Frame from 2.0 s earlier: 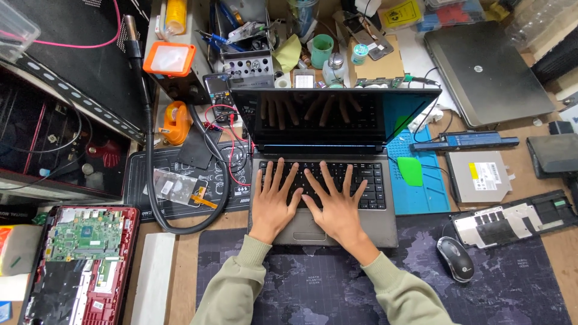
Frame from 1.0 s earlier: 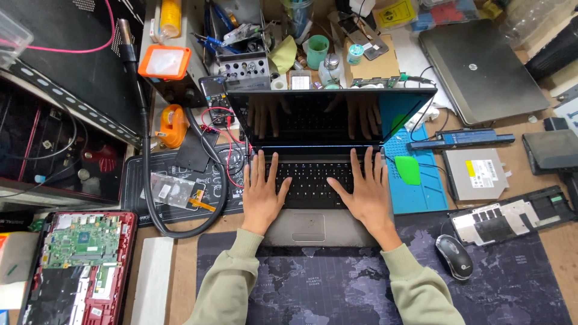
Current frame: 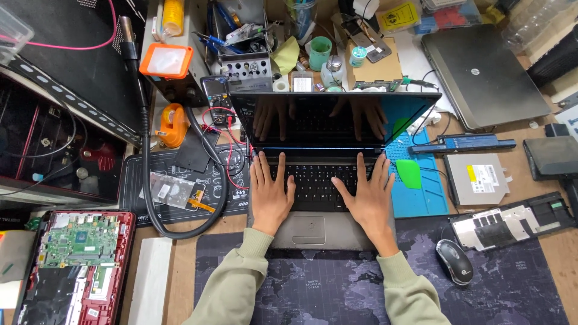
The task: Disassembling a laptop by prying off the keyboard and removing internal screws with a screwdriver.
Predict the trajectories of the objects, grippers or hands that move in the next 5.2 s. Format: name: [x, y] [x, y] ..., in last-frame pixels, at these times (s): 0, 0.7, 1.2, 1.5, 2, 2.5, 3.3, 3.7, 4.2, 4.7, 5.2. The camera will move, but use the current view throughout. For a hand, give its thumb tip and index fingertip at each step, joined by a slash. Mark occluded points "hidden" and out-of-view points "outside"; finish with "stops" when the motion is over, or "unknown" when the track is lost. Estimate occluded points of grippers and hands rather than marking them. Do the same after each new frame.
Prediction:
black Acer laptop: [322, 174] [322, 174] [322, 174] [321, 175] [326, 189] [325, 196] [321, 199] [320, 198] [326, 173] [330, 156] [334, 155]
left hand: [291, 177]/[282, 154] [293, 178]/[284, 156] [305, 187]/[300, 164] [305, 187]/[300, 164] [299, 191]/[303, 175] [276, 240]/[274, 223] [280, 253]/[274, 225] [271, 246]/[274, 235] [271, 203]/[262, 188] [274, 169]/[266, 159] [274, 167]/[265, 158]
right hand: [333, 182]/[360, 155] [374, 166]/[382, 148] [363, 115]/[389, 83] [361, 121]/[383, 93] [372, 178]/[386, 157] [363, 243]/[367, 239] [350, 258]/[358, 244] [353, 252]/[357, 241] [366, 204]/[370, 192] [371, 167]/[375, 156] [435, 170]/[418, 143]

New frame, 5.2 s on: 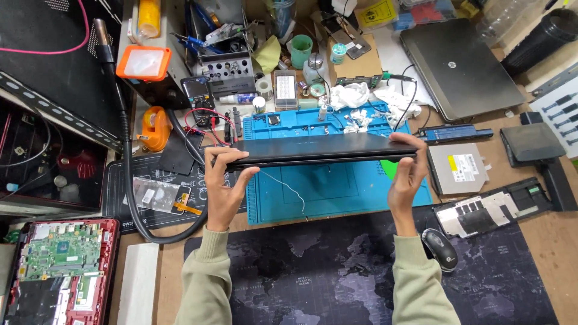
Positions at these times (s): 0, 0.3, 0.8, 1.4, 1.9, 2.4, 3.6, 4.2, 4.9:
black Acer laptop: [318, 151] [320, 147] [315, 146] [315, 155] [316, 162] [318, 163] [317, 152] [317, 166] [308, 199]
left hand: [257, 165]/[248, 156] [255, 159]/[246, 147] [254, 150]/[222, 134] [244, 165]/[237, 153] [245, 153]/[243, 143] [240, 167]/[240, 155] [256, 171]/[247, 163] [250, 167]/[246, 170] [246, 200]/[236, 211]
right hand: [413, 160]/[398, 135] [417, 153]/[394, 138] [399, 158]/[385, 126] [383, 150]/[379, 134] [382, 153]/[373, 140] [386, 154]/[376, 137] [392, 141]/[389, 142] [383, 141]/[387, 165] [361, 170]/[381, 196]

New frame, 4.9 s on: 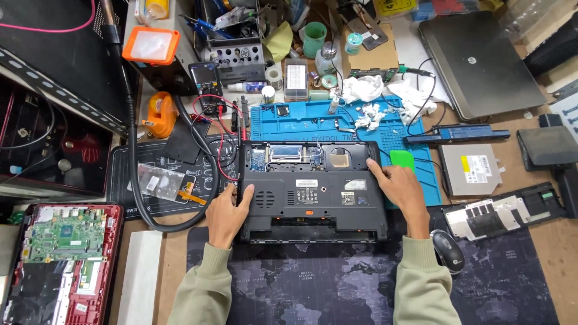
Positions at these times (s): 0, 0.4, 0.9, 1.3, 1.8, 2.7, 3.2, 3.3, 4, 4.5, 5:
black Acer laptop: [312, 191] [324, 202] [321, 196] [320, 197] stops
dark-handled precision screwdriver: hidden hidden hidden hidden hidden hidden hidden hidden [199, 65] [309, 149] [355, 171]
left hand: [250, 189]/[240, 201] [262, 201]/[251, 217] [264, 189]/[247, 193] [253, 187]/[245, 206] [241, 187]/[245, 204] [226, 177]/[236, 196] [239, 171]/[245, 190] stops
right hand: [370, 164]/[388, 191] [379, 170]/[401, 199] [379, 163]/[400, 192] [378, 163]/[400, 192] [394, 164]/[404, 195] [393, 148]/[393, 149] [230, 134]/[216, 110] [218, 119]/[199, 93] [200, 96]/[184, 68] [309, 156]/[314, 128] [365, 157]/[367, 150]

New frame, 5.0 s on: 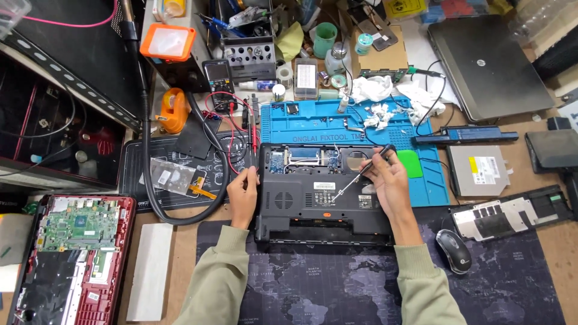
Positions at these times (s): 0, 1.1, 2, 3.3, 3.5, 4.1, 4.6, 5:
dark-handled precision screwdriver: [365, 170] [406, 178] [404, 219] [329, 165] [329, 166] [328, 167] [333, 163] [331, 163]
left hand: [251, 168]/[256, 186] [272, 205]/[262, 188] [263, 186]/[261, 174] [255, 194]/[257, 180] [253, 193]/[257, 181] [261, 155]/[264, 151] [277, 113]/[279, 112] [278, 112]/[281, 110]
right hand: [375, 156]/[377, 149] [405, 178]/[397, 175] [389, 217]/[394, 226] [344, 155]/[339, 157] stops

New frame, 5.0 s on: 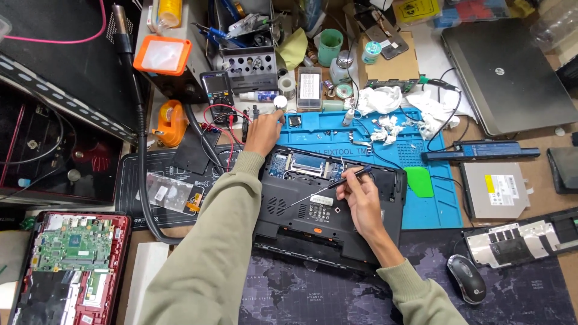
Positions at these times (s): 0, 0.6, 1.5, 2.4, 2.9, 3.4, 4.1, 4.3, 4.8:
dark-handled precision screwdriver: [335, 184] [333, 185] [331, 187] [346, 185] [349, 188] stops
left hand: [280, 125]/[284, 123] [283, 125]/[283, 123] [284, 125]/[281, 125] [278, 205]/[276, 203] [290, 208]/[296, 204] [292, 210]/[299, 207] [291, 210]/[299, 208] [291, 210]/[300, 208] [297, 213]/[300, 204]
right hand: [351, 174]/[343, 175] [351, 174]/[343, 176] [352, 175]/[345, 176] [364, 181]/[360, 172] [369, 185]/[369, 176] [365, 187]/[364, 178] stops

